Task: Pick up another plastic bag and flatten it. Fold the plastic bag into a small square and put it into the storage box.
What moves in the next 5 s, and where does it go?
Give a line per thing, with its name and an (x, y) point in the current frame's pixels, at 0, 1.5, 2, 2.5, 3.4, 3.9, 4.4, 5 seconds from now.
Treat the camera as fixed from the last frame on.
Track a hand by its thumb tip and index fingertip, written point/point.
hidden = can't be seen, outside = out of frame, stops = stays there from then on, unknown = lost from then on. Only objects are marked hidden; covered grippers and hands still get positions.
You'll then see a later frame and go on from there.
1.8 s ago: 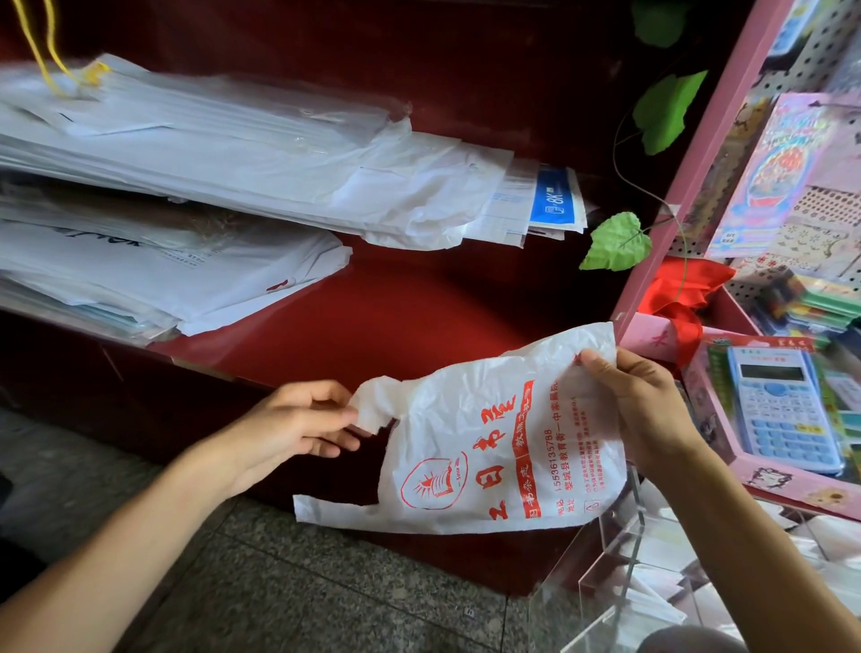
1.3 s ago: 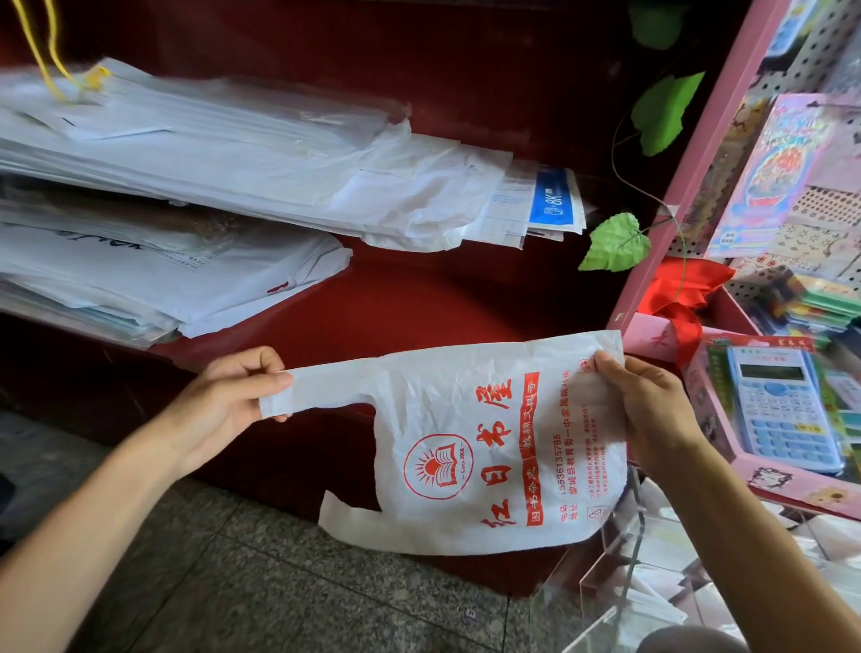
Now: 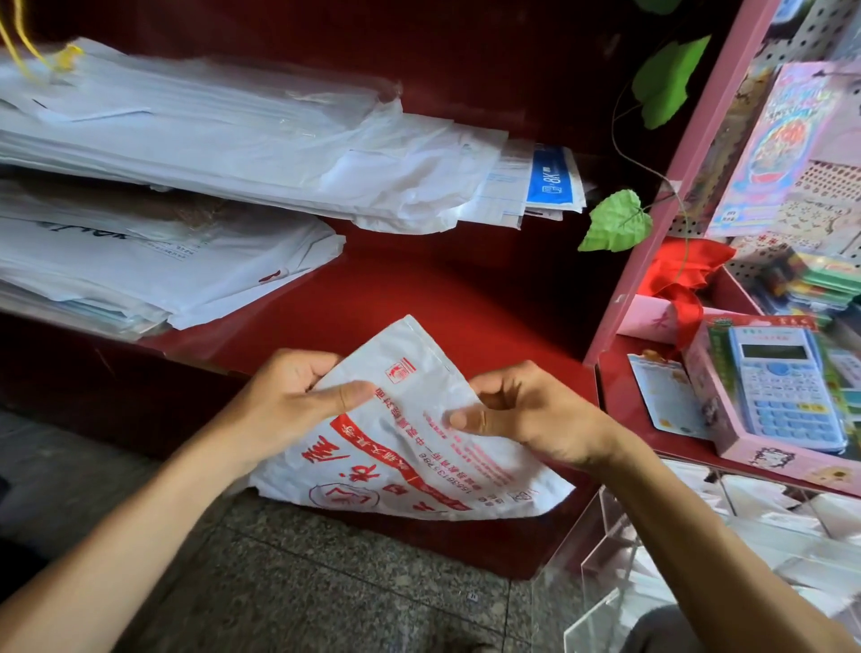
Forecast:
white plastic bag with red print: (404, 444) (492, 386) (464, 411) (453, 388) (467, 361) stops
left hand: (378, 399)/(364, 398) (385, 447)/(377, 476) (391, 380)/(368, 363) (376, 349)/(337, 296) (454, 415)/(449, 362) (363, 415)/(413, 375) (391, 376)/(389, 385) (388, 379)/(370, 395)
right hand: (452, 418)/(455, 425) (588, 377)/(590, 372) (567, 391)/(567, 392) (578, 406)/(560, 436) (470, 401)/(482, 364) (515, 431)/(510, 389) (536, 414)/(553, 428) (530, 387)/(561, 414)

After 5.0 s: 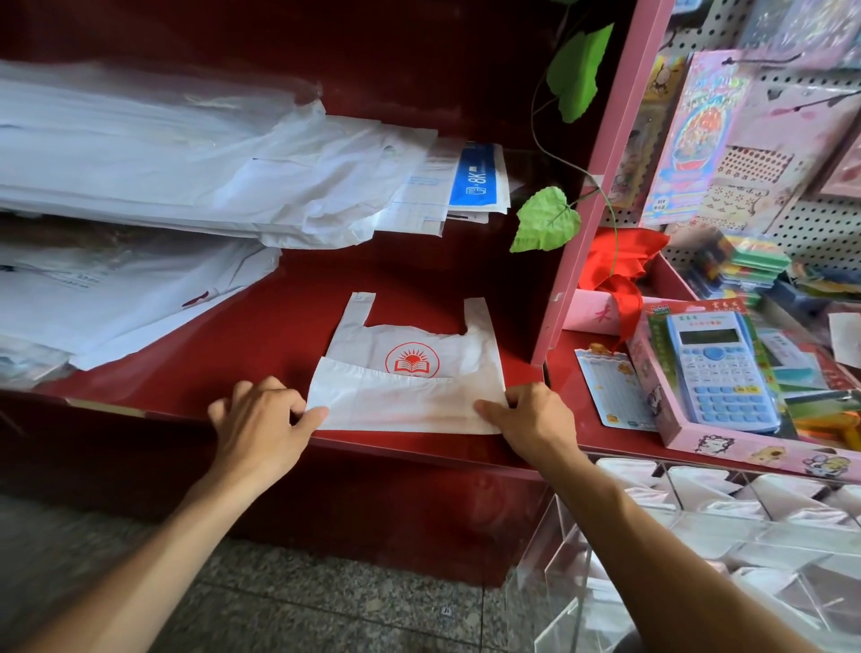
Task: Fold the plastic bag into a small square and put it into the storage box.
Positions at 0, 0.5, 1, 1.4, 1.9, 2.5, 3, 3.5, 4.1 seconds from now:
white plastic bag with red print: (409, 381) (412, 382) (413, 381) (415, 375) (417, 383) (407, 411) (409, 390) (417, 403) (410, 406)
left hand: (325, 404)/(306, 424) (325, 401)/(300, 429) (326, 400)/(301, 412) (404, 414)/(414, 372) (380, 418)/(353, 368) (298, 438)/(322, 423) (312, 401)/(300, 424) (332, 416)/(326, 396) (363, 401)/(372, 392)
right hand: (477, 397)/(509, 422) (479, 391)/(507, 419) (492, 370)/(513, 374) (407, 416)/(405, 378) (448, 419)/(486, 375) (496, 442)/(500, 438) (496, 380)/(516, 411) (511, 411)/(512, 399) (467, 377)/(468, 384)

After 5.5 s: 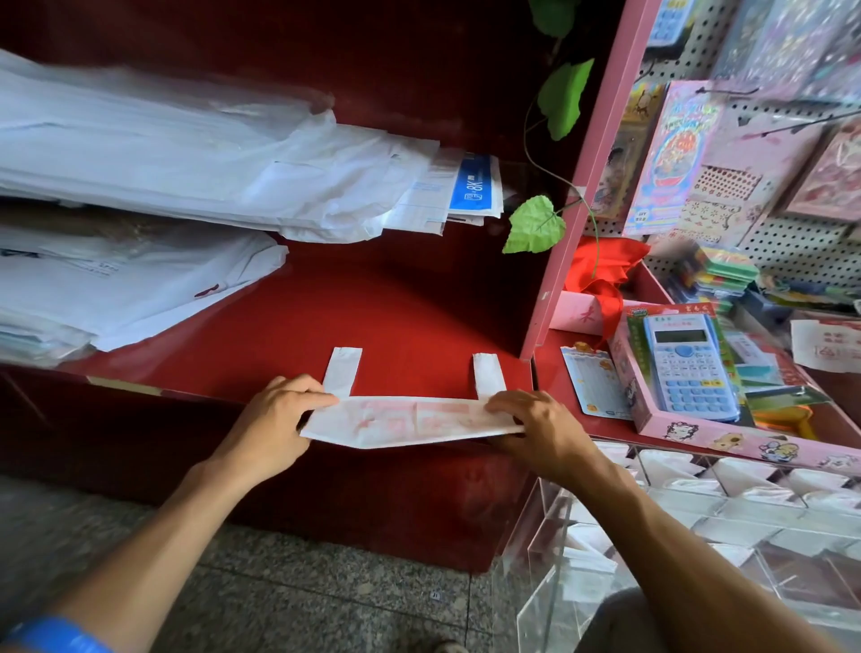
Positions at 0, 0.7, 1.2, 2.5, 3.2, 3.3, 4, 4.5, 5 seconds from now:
white plastic bag with red print: (412, 417) (416, 398) (413, 409) (417, 379) (410, 373) (410, 371) (408, 376) stops
left hand: (292, 429)/(332, 405) (341, 417)/(328, 381) (327, 415)/(341, 410) (377, 408)/(349, 444) (373, 439)/(394, 402) (369, 437)/(387, 410) (385, 397)/(383, 411) (373, 390)/(373, 405) (374, 393)/(370, 407)
right hand: (488, 434)/(484, 415) (490, 394)/(513, 383) (492, 448)/(481, 413) (399, 433)/(399, 401) (424, 431)/(406, 409) (427, 420)/(413, 412) (439, 401)/(457, 419) (430, 389)/(453, 419) (430, 386)/(450, 414)

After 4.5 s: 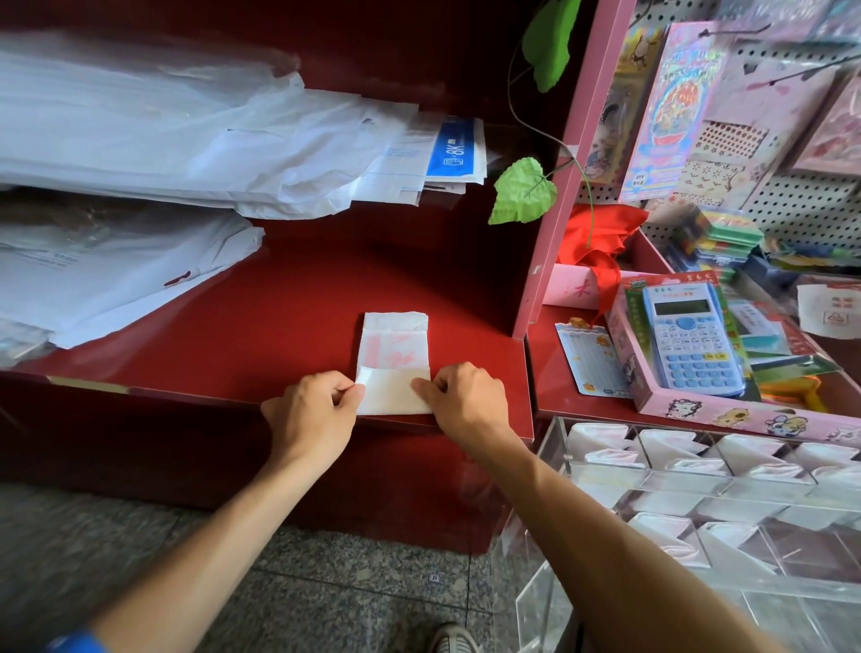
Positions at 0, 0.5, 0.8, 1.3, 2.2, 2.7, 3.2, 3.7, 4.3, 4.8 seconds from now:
white plastic bag with red print: (394, 364) (391, 364) (382, 362) (385, 364) (385, 375) (389, 386) (387, 384) (391, 383) (404, 414) (599, 412)
left hand: (354, 378)/(356, 394) (356, 382)/(352, 397) (353, 382)/(349, 383) (343, 411)/(352, 367) (358, 409)/(354, 386) (371, 428)/(373, 389) (354, 408)/(357, 402) (362, 395)/(351, 381) (376, 449)/(382, 409) (560, 449)/(562, 401)
right hand: (416, 374)/(441, 405) (416, 372)/(438, 401) (401, 375)/(414, 361) (396, 425)/(401, 372) (427, 382)/(422, 378) (400, 415)/(404, 376) (409, 394)/(417, 398) (421, 374)/(438, 388) (419, 419)/(402, 395) (640, 417)/(639, 416)

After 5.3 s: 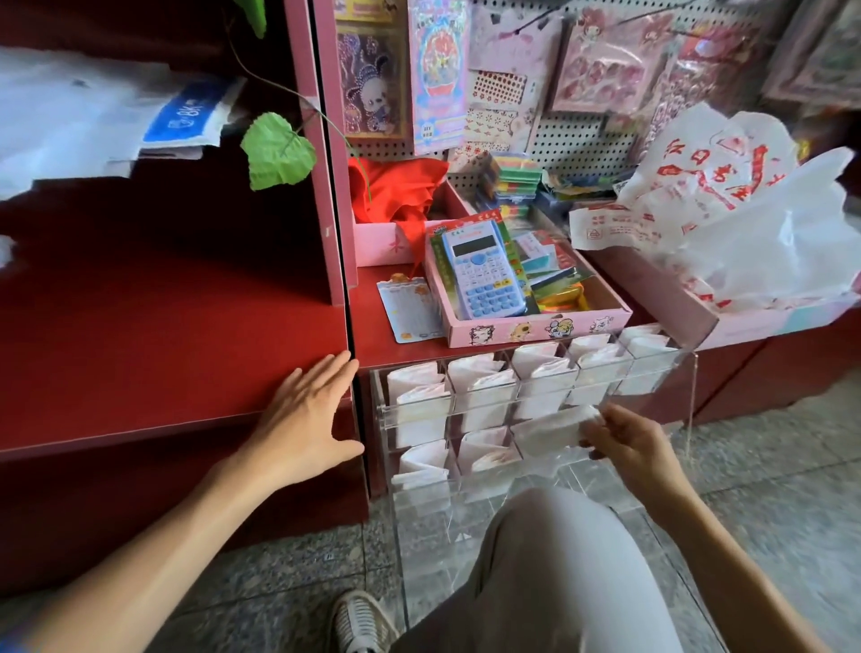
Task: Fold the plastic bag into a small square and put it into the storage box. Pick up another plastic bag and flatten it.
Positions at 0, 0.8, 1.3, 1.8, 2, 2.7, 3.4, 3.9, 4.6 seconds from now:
white plastic bag with red print: (767, 245) (767, 245) (767, 245) (774, 234) (792, 224) (334, 351) outside outside outside
left hand: (369, 436)/(357, 344) (351, 418)/(359, 343) (400, 376)/(373, 332) (402, 372)/(373, 329) (401, 371)/(376, 330) (323, 411)/(281, 270) outside outside outside
right hand: (579, 423)/(578, 426) (566, 428)/(555, 417) (712, 291)/(732, 252) (751, 289)/(733, 293) (728, 274)/(716, 272) (336, 234)/(345, 214) (120, 309)/(126, 341) (108, 311)/(79, 385) (136, 323)/(128, 267)

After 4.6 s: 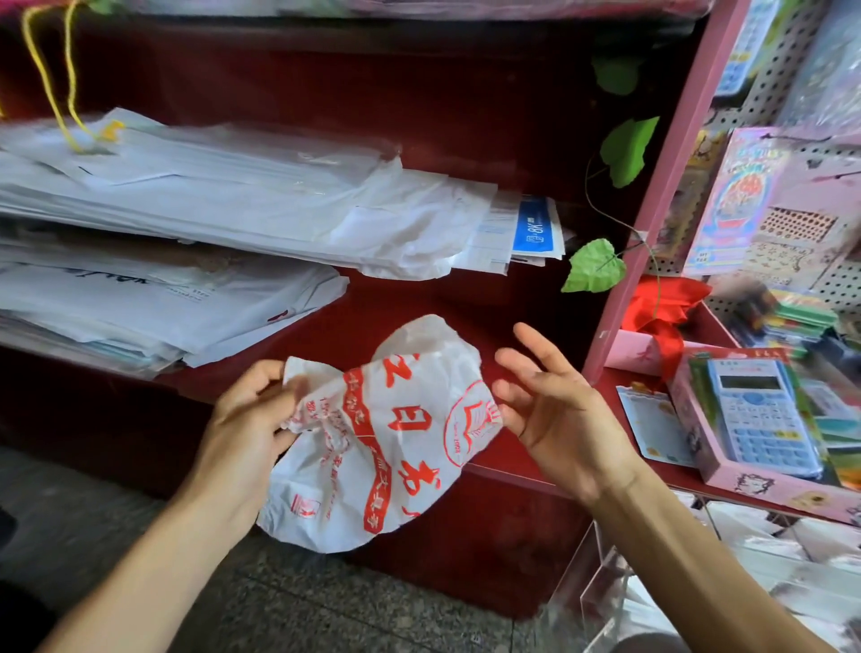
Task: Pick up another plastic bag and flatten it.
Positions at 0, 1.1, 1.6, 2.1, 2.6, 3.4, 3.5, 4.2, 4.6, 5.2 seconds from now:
white plastic bag with red print: (377, 438) (386, 476) (326, 463) (394, 524) (412, 540) (482, 446) (487, 437) (505, 464) (512, 483) (511, 486)
left hand: (306, 390)/(322, 387) (274, 386)/(283, 395) (225, 354)/(230, 355) (403, 452)/(385, 418) (369, 433)/(372, 433) (348, 456)/(361, 381) (356, 469)/(370, 374) (391, 461)/(400, 411) (410, 454)/(406, 420) (370, 398)/(377, 392)
right hand: (504, 384)/(496, 339) (462, 408)/(471, 382) (547, 439)/(551, 415) (419, 432)/(425, 446) (493, 408)/(499, 389) (587, 360)/(587, 374) (603, 358)/(596, 368) (624, 392)/(595, 383) (618, 377)/(595, 378) (611, 380)/(586, 380)

